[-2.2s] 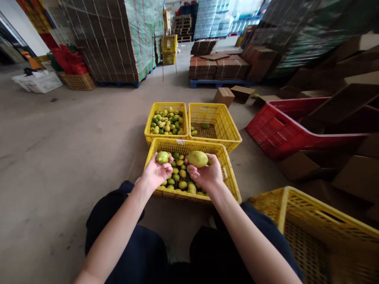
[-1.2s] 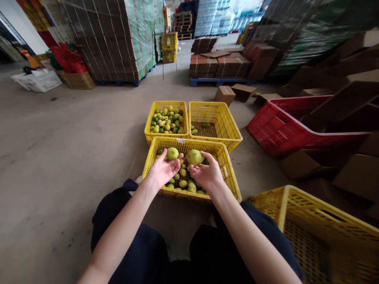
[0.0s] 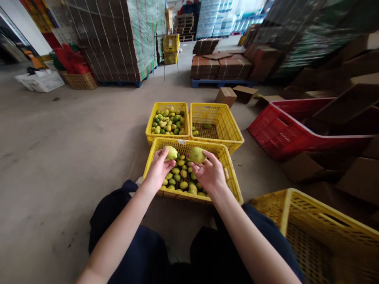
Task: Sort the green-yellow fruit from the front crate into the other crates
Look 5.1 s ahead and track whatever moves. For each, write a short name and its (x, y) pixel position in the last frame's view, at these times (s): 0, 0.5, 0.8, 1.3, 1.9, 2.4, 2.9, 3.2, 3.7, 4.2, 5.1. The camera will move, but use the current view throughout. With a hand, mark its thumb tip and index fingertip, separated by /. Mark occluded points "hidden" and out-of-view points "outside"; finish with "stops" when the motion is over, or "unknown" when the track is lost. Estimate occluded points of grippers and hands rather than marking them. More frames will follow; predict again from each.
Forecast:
small yellow-green fruit: (171, 153) (175, 152) (178, 151) (178, 149) (182, 157) (185, 169) (179, 203) hidden hidden hidden hidden
large oval yellow-green fruit: (197, 155) (194, 153) (197, 153) (198, 154) (199, 161) (212, 156) (281, 154) (264, 155) (206, 177) (213, 135) hidden
left hand: (168, 148)/(169, 149) (179, 161)/(172, 146) (181, 162)/(171, 146) (174, 152)/(172, 144) (181, 155)/(182, 152) (188, 167)/(188, 168) (184, 194)/(182, 204) (171, 142)/(170, 150) (162, 175)/(159, 174) (160, 177)/(157, 175) (163, 179)/(161, 178)
right hand: (201, 152)/(197, 152) (189, 163)/(198, 148) (191, 164)/(205, 148) (199, 168)/(206, 148) (203, 167)/(201, 156) (220, 156)/(214, 153) (290, 157)/(283, 150) (270, 158)/(269, 152) (207, 176)/(208, 176) (218, 130)/(215, 132) (233, 161)/(227, 152)

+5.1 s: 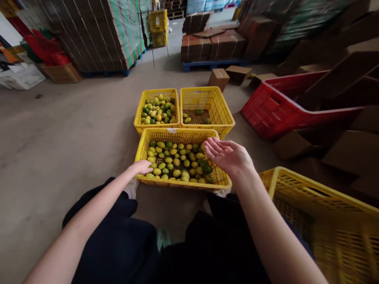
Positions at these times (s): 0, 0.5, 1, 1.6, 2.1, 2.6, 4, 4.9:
ridged half-green half-yellow fruit: hidden hidden hidden (145, 157) (143, 161) (140, 157) (155, 159) (157, 159)
left hand: (153, 170)/(152, 168) (184, 165)/(178, 159) unknown
right hand: (217, 144)/(213, 136) (245, 146)/(244, 140) (257, 139)/(257, 135) (236, 147)/(237, 142) (198, 160)/(196, 159) (191, 158)/(191, 156) (184, 152)/(184, 153) (181, 143)/(176, 148)

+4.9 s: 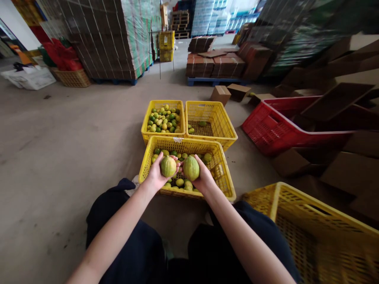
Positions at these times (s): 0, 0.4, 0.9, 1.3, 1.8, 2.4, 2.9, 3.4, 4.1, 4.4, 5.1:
ridged half-green half-yellow fruit: (168, 166) (164, 165) (161, 166) (163, 173) (165, 179) (162, 163) (164, 164) (165, 167) (166, 167) (163, 165) (163, 165)
large pointed olive-green fruit: (191, 168) (191, 169) (190, 173) (195, 178) (194, 182) (187, 165) (187, 166) (189, 170) (189, 172) (189, 171) (188, 173)
left hand: (165, 153)/(171, 156) (160, 154)/(167, 155) (161, 153)/(167, 156) (166, 160)/(173, 170) (172, 166)/(176, 178) (158, 155)/(167, 155) (160, 155)/(165, 156) (161, 155)/(169, 157) (165, 155)/(170, 156) (161, 152)/(168, 155) (162, 153)/(165, 154)
right hand: (192, 154)/(187, 157) (191, 156)/(187, 159) (189, 159)/(184, 162) (195, 165)/(188, 169) (193, 170)/(186, 175) (191, 159)/(186, 157) (189, 159)/(187, 159) (188, 159)/(184, 160) (188, 161)/(182, 161) (188, 159)/(185, 159) (185, 161)/(181, 163)

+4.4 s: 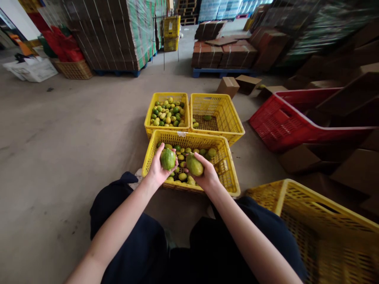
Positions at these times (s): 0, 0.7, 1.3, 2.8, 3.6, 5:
ridged half-green half-yellow fruit: (168, 159) (168, 159) (169, 157) (176, 149) stops
large pointed olive-green fruit: (194, 166) (193, 168) (191, 163) (194, 152) stops
left hand: (166, 146)/(172, 150) (166, 147)/(169, 149) (164, 150)/(173, 149) (178, 152)/(171, 143) (169, 145)/(174, 143) (171, 145)/(176, 146)
right hand: (193, 153)/(191, 153) (190, 156)/(186, 158) (193, 156)/(189, 156) (189, 158)/(200, 148) (201, 151)/(194, 150) (199, 154)/(195, 148)

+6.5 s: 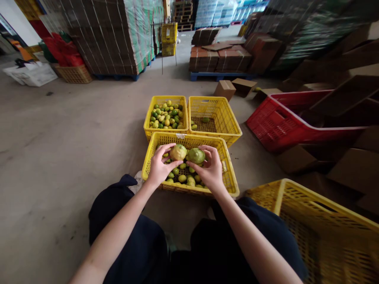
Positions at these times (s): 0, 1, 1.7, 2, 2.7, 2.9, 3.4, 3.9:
ridged half-green half-yellow fruit: (178, 153) (176, 152) (174, 150) (175, 152) (172, 160) (170, 160) (167, 158) (174, 149)
large pointed olive-green fruit: (196, 156) (200, 155) (201, 156) (195, 159) (196, 165) (197, 165) (199, 162) (195, 153)
left hand: (183, 164)/(175, 145) (181, 161)/(171, 147) (180, 158)/(168, 145) (175, 150)/(170, 149) (170, 150)/(178, 152) (169, 148)/(177, 154) (164, 144)/(170, 144) (167, 139)/(172, 134)
right hand: (188, 163)/(200, 150) (192, 160)/(203, 150) (192, 162)/(204, 150) (194, 162)/(198, 151) (196, 153)/(191, 155) (198, 151)/(190, 155) (205, 147)/(195, 147) (204, 141)/(199, 139)

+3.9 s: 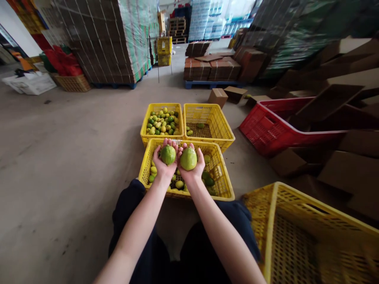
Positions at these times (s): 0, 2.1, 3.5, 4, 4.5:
large pointed olive-green fruit: (188, 159) (206, 162) hidden (193, 134) (193, 134)
large dark green fruit: (210, 182) hidden hidden (204, 175) (163, 173)
left hand: (161, 146)/(166, 141) (156, 133)/(159, 139) (156, 196)/(154, 194) (156, 187)/(153, 185) (163, 165)/(170, 167)
right hand: (196, 147)/(191, 145) (215, 158)/(214, 156) (202, 168)/(203, 168) (199, 179)/(199, 177) (173, 165)/(169, 155)

